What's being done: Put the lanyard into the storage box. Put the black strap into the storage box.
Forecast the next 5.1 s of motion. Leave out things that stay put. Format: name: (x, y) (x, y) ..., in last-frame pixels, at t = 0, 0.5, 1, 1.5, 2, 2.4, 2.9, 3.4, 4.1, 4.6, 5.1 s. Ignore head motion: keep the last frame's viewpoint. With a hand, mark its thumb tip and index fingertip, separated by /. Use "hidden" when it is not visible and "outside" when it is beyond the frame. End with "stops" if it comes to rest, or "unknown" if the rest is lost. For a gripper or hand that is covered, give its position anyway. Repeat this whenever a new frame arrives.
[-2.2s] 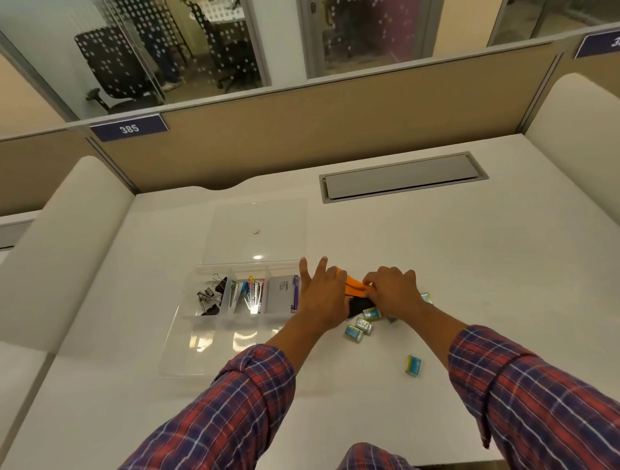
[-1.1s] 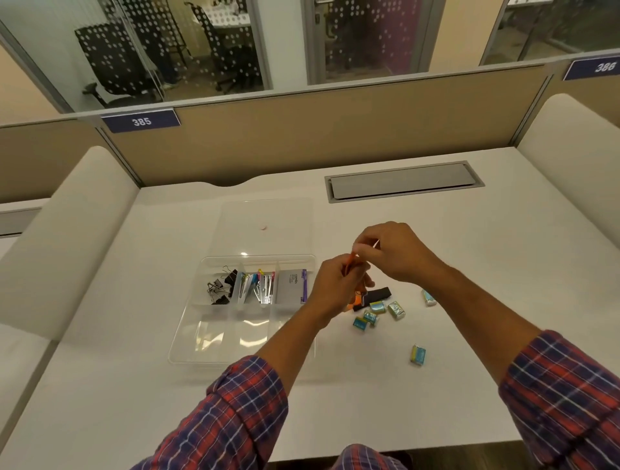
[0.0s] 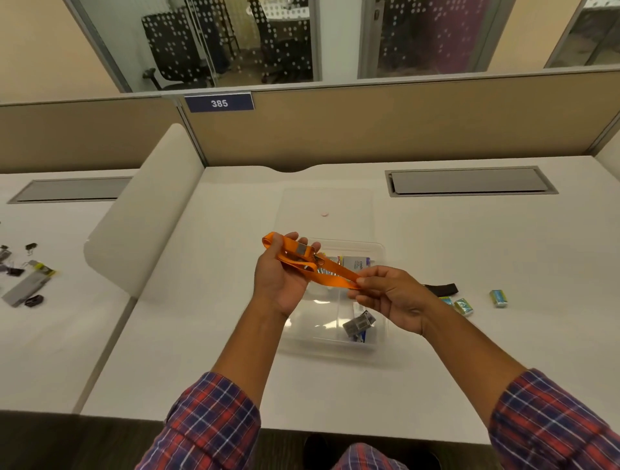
orange lanyard: (310, 264) (282, 281) (303, 289) (315, 279) (322, 302) (312, 309) (322, 309) (325, 316) stops
black strap: (441, 290) (441, 290) (441, 290) (441, 290) (441, 290) (441, 290) (441, 290) (441, 290) (442, 291) (442, 285) (442, 261)
left hand: (281, 235)/(300, 237) (271, 248)/(284, 256) (308, 265)/(314, 281) (316, 293)/(324, 286) (324, 316)/(320, 308) (330, 329)/(326, 328) (329, 320)/(323, 322) (375, 285)/(365, 265) (428, 294)/(425, 290) (432, 293)/(427, 281) (443, 266)/(434, 250)
right hand: (357, 283)/(355, 278) (327, 297)/(322, 294) (315, 281)/(310, 276) (316, 278)/(320, 277) (319, 293)/(320, 287) (317, 299)/(318, 301) (329, 289)/(321, 283) (394, 277)/(393, 265) (450, 290)/(445, 284) (457, 285)/(456, 282) (451, 260)/(445, 256)

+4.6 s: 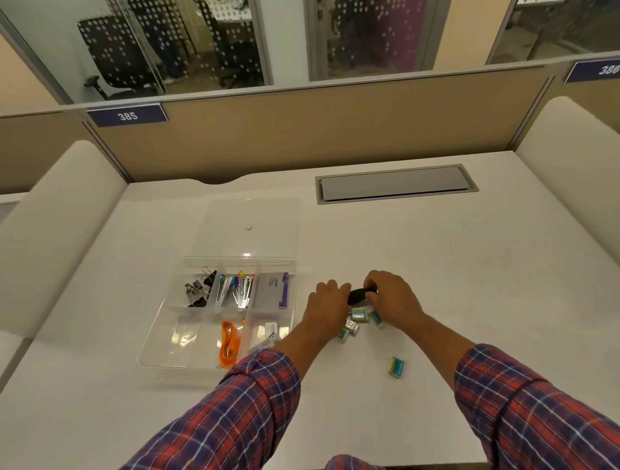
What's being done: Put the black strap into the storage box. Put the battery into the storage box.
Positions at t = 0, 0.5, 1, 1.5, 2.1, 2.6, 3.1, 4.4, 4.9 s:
black strap: (358, 296) (350, 274) (288, 276) (229, 306) (237, 323) (231, 328) (224, 334) stops
blue-green battery: (343, 334) (343, 334) (343, 334) (343, 334) (343, 334) (343, 334) hidden hidden (353, 319)
blue-green battery: (352, 327) (352, 327) (352, 327) (352, 327) (352, 327) (352, 327) hidden (347, 321) (350, 303)
blue-green battery: (376, 318) (376, 318) (376, 318) (376, 318) (376, 318) (376, 318) (376, 318) (392, 312) (431, 318)
left hand: (347, 305)/(344, 293) (347, 280)/(341, 262) (283, 283)/(285, 274) (218, 318)/(218, 306) (227, 346)/(227, 342) (236, 329)/(234, 308) (287, 319)/(272, 284) (354, 325)/(340, 314) (348, 303)/(357, 301)
right hand: (370, 296)/(368, 293) (354, 273)/(347, 270) (293, 273)/(289, 263) (242, 303)/(236, 291) (254, 341)/(255, 322) (249, 345)/(257, 312) (302, 323)/(317, 290) (393, 319)/(391, 305) (428, 303)/(412, 307)

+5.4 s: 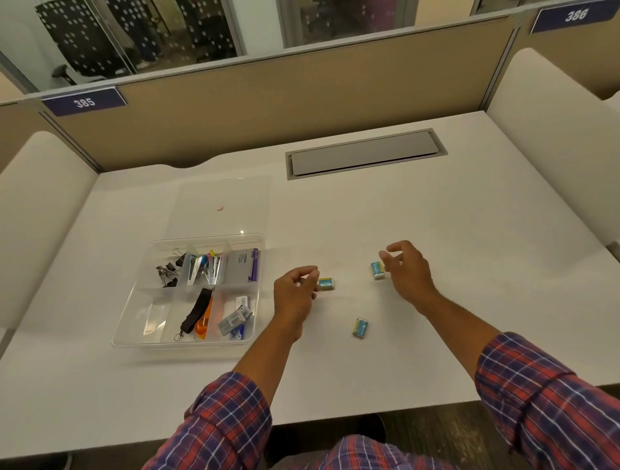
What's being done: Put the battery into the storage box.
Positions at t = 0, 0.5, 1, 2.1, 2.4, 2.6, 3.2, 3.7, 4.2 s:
blue-green battery: (325, 284) (326, 283) (314, 291) (283, 316) (232, 319) (188, 313) hidden hidden hidden
blue-green battery: (393, 278) (400, 278) (408, 277) (343, 315) (272, 313) hidden hidden hidden hidden
blue-green battery: (378, 270) (377, 269) (401, 270) (341, 307) (278, 307) hidden hidden hidden hidden
blue-green battery: (360, 329) (360, 329) (360, 329) (336, 298) (270, 292) (220, 287) hidden hidden hidden
left hand: (315, 272)/(317, 274) (334, 290)/(325, 273) (314, 264)/(320, 273) (266, 288)/(286, 295) (226, 294)/(239, 296) (181, 290)/(191, 290) (104, 293)/(109, 291) (108, 297)/(113, 289) (144, 324)/(156, 309)
right hand: (383, 252)/(388, 253) (368, 274)/(386, 267) (403, 257)/(383, 260) (333, 286)/(322, 301) (265, 287)/(259, 290) (208, 295)/(206, 288) (153, 310)/(144, 306) (142, 307)/(143, 300) (187, 297)/(184, 290)

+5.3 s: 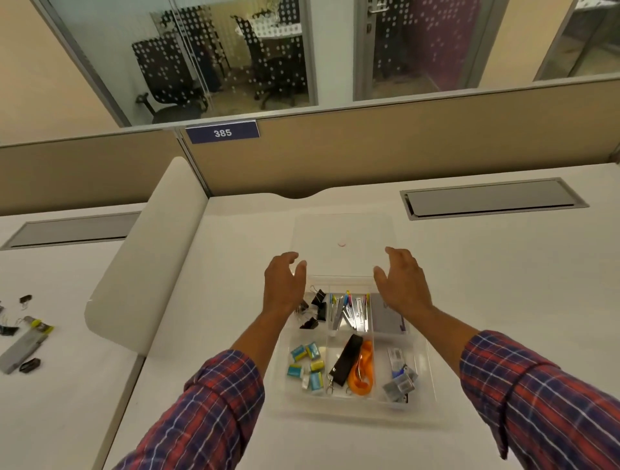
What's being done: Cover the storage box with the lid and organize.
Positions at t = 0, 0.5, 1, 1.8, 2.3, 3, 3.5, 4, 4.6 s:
clear plastic lid: (342, 244) (343, 244) (348, 241) (348, 257) (351, 307) (350, 328) stops
left hand: (301, 262)/(295, 255) (292, 258)/(290, 259) (291, 241)/(293, 240) (280, 238)/(284, 244) (285, 278)/(287, 271) (284, 308)/(283, 295) (283, 309)/(287, 297) (294, 271)/(293, 288) (296, 273)/(294, 282)
right hand: (378, 268)/(389, 253) (392, 260)/(399, 263) (404, 234)/(406, 245) (413, 250)/(412, 252) (420, 287)/(421, 278) (421, 320)/(414, 311) (417, 315)/(416, 307) (412, 276)/(409, 286) (404, 276)/(409, 279)

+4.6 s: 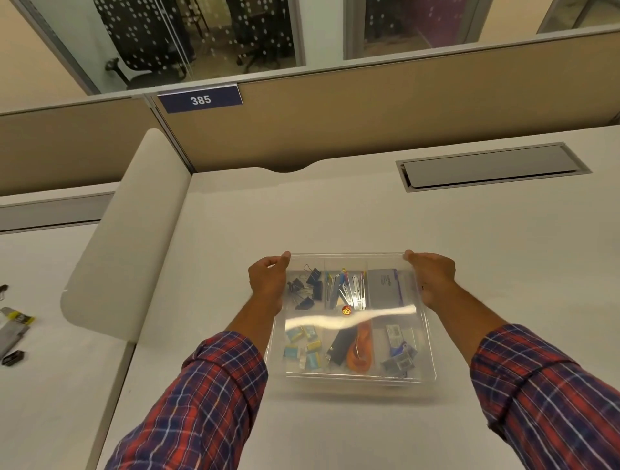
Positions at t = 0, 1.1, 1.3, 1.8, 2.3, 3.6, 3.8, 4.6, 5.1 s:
orange lanyard: (360, 348) (360, 348) (360, 348) (360, 348) (360, 348) (360, 348) (360, 348) (359, 348) (393, 332)
black strap: (342, 342) (342, 342) (342, 342) (342, 342) (342, 342) (342, 342) (342, 342) (341, 342) (378, 327)
clear plastic lid: (348, 311) (347, 312) (347, 313) (347, 312) (347, 312) (347, 311) (348, 311) (346, 313) (379, 300)
clear compartment storage box: (349, 323) (349, 323) (349, 323) (349, 323) (349, 323) (349, 323) (349, 323) (347, 321) (378, 309)
left hand: (289, 253)/(287, 262) (271, 306)/(273, 324) (274, 305)/(273, 290) (286, 310)/(281, 288) (304, 301)/(281, 276) (339, 281)/(329, 253) (340, 281)/(330, 252) (274, 295)/(269, 315) (306, 290)/(307, 310)
right hand: (402, 253)/(407, 256) (430, 303)/(429, 334) (417, 317)/(424, 329) (406, 324)/(432, 323) (392, 315)/(418, 285) (362, 279)/(374, 255) (371, 277)/(379, 251) (426, 316)/(424, 332) (459, 305)/(459, 321)

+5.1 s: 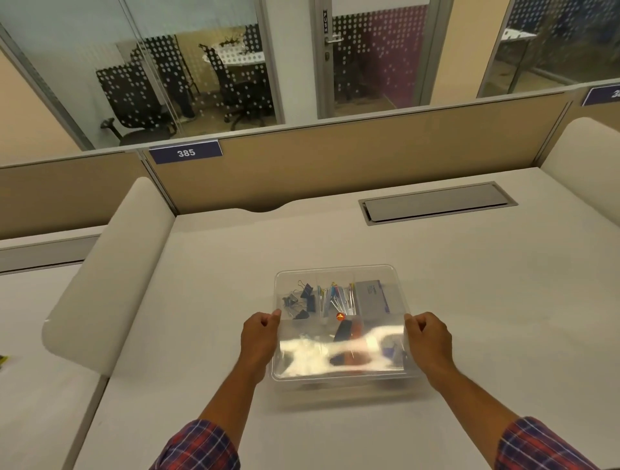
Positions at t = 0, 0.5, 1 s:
orange lanyard: (355, 347) (436, 292) (447, 285)
black strap: (340, 342) (421, 290) (434, 282)
clear plastic lid: (341, 318) (414, 269) (425, 263)
clear compartment storage box: (342, 328) (414, 279) (425, 273)
left hand: (275, 312)/(276, 331) (355, 270)/(363, 281) (369, 264)/(374, 274)
right hand: (411, 318)/(411, 332) (479, 258)/(482, 271) (485, 256)/(488, 268)

